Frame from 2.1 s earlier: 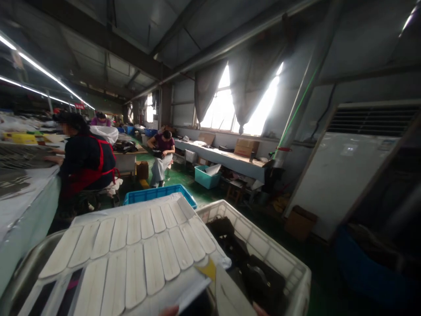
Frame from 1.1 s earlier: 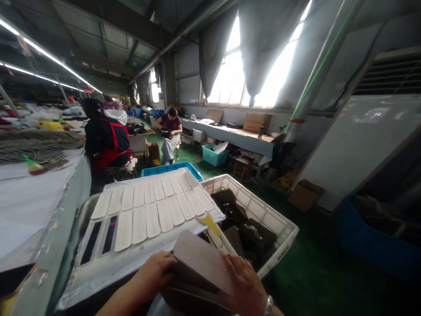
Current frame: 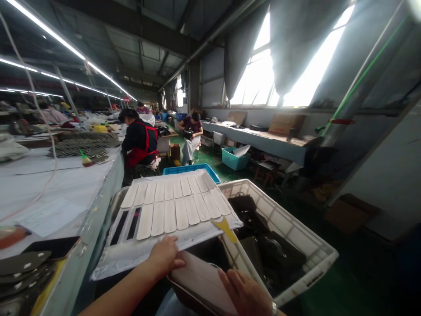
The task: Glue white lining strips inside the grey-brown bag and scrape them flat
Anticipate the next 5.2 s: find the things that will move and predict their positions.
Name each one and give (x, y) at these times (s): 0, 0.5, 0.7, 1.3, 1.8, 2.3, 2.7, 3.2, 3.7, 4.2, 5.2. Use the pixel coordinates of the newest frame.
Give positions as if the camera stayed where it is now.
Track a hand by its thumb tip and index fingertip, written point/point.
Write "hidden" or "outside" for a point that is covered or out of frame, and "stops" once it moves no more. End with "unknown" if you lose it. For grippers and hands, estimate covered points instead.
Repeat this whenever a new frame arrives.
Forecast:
grey-brown bag: (192, 300) (195, 302) (195, 306) (199, 303) (196, 310) (199, 312) (202, 314) (202, 262) (203, 262) (201, 262) (198, 312)
white lining strip: (203, 281) (201, 282) (201, 286) (205, 284) (202, 285) (205, 288) (207, 290) (199, 279) (199, 279) (200, 282) (197, 286)
left hand: (180, 264)/(175, 262) (179, 266)/(177, 263) (179, 266)/(178, 262) (178, 264)/(182, 256) (179, 266)/(179, 258) (175, 252)/(173, 250) (177, 259)/(172, 274) (176, 264)/(175, 267) (171, 261)/(177, 257) (173, 258)/(177, 256) outside/(215, 294)
right hand: (222, 312)/(216, 271) outside/(215, 271) outside/(216, 272) (224, 278)/(223, 276) (224, 287)/(225, 287) (231, 294)/(228, 290) (238, 303)/(229, 289) (234, 301)/(226, 283) (231, 297)/(225, 282) (234, 299)/(227, 285) unknown

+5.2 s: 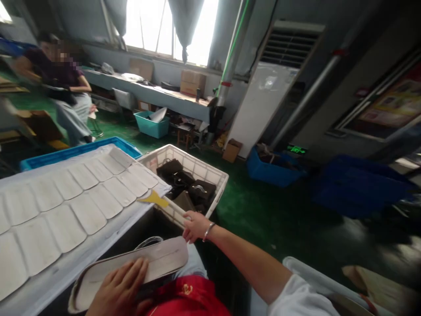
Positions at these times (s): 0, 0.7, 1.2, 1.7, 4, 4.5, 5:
grey-brown bag: (141, 287) (153, 276) (128, 251) (138, 236) (138, 238) (127, 240) (142, 243)
white lining strip: (135, 268) (150, 258) (133, 258) (147, 254) (145, 251) (119, 251) (147, 251)
left hand: (156, 288)/(157, 259) (153, 282)/(156, 256) (147, 266)/(154, 255) (156, 275)/(157, 252) (102, 253)/(111, 247) (101, 248)/(111, 240) (113, 283)/(117, 248)

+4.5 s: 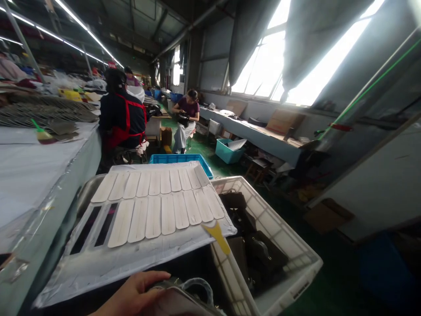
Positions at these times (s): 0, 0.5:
grey-brown bag: (187, 297) outside
white lining strip: (178, 306) outside
left hand: (167, 288)/(173, 279) outside/(179, 303)

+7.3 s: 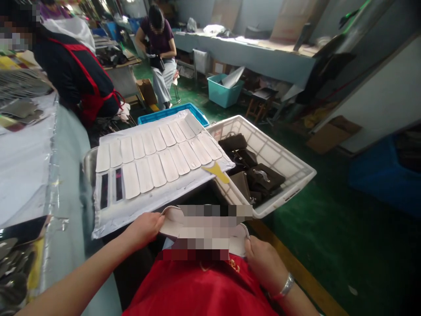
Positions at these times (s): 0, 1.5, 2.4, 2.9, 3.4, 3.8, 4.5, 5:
grey-brown bag: (205, 214) (204, 218) (204, 215) (203, 223) (194, 222) (194, 222) (198, 220) (199, 220)
white lining strip: (204, 232) (204, 237) (204, 234) (201, 241) (190, 237) (190, 238) (189, 237) (193, 237)
left hand: (167, 219)/(160, 232) (166, 220)/(161, 231) (165, 217)/(161, 224) (170, 224)/(161, 225) (227, 262)/(237, 249) (224, 258)/(234, 251) (226, 263)/(233, 248) (229, 281)/(237, 246)
right hand: (247, 239)/(246, 252) (247, 241)/(248, 257) (249, 242)/(247, 257) (247, 248)/(251, 267) (248, 245)/(249, 254) (247, 245)/(251, 257) (248, 241)/(250, 249) (242, 240)/(247, 249)

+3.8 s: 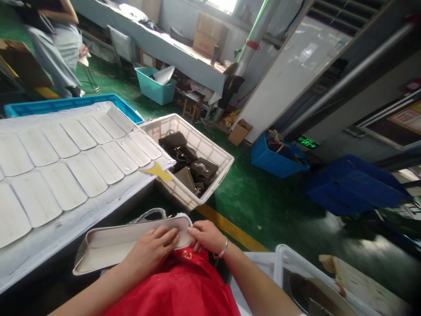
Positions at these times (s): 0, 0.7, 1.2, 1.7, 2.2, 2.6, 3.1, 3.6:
grey-brown bag: (132, 232) (136, 228) (137, 227) (142, 226) (139, 228) (146, 262) stops
white lining strip: (128, 251) (126, 250) (132, 248) (141, 245) (137, 248) (148, 247) stops
left hand: (170, 251)/(179, 239) (172, 255)/(178, 238) (174, 269)/(179, 234) (92, 243)/(78, 250) (121, 228)/(126, 215) (167, 224)/(174, 224) (158, 231)/(173, 223) (146, 232)/(167, 222)
right hand: (189, 229)/(193, 238) (188, 226)/(192, 232) (185, 227)/(189, 233) (179, 229)/(192, 235) (186, 223)/(190, 222) (180, 219)/(182, 221) (182, 228)/(185, 229) (173, 223)/(171, 219)

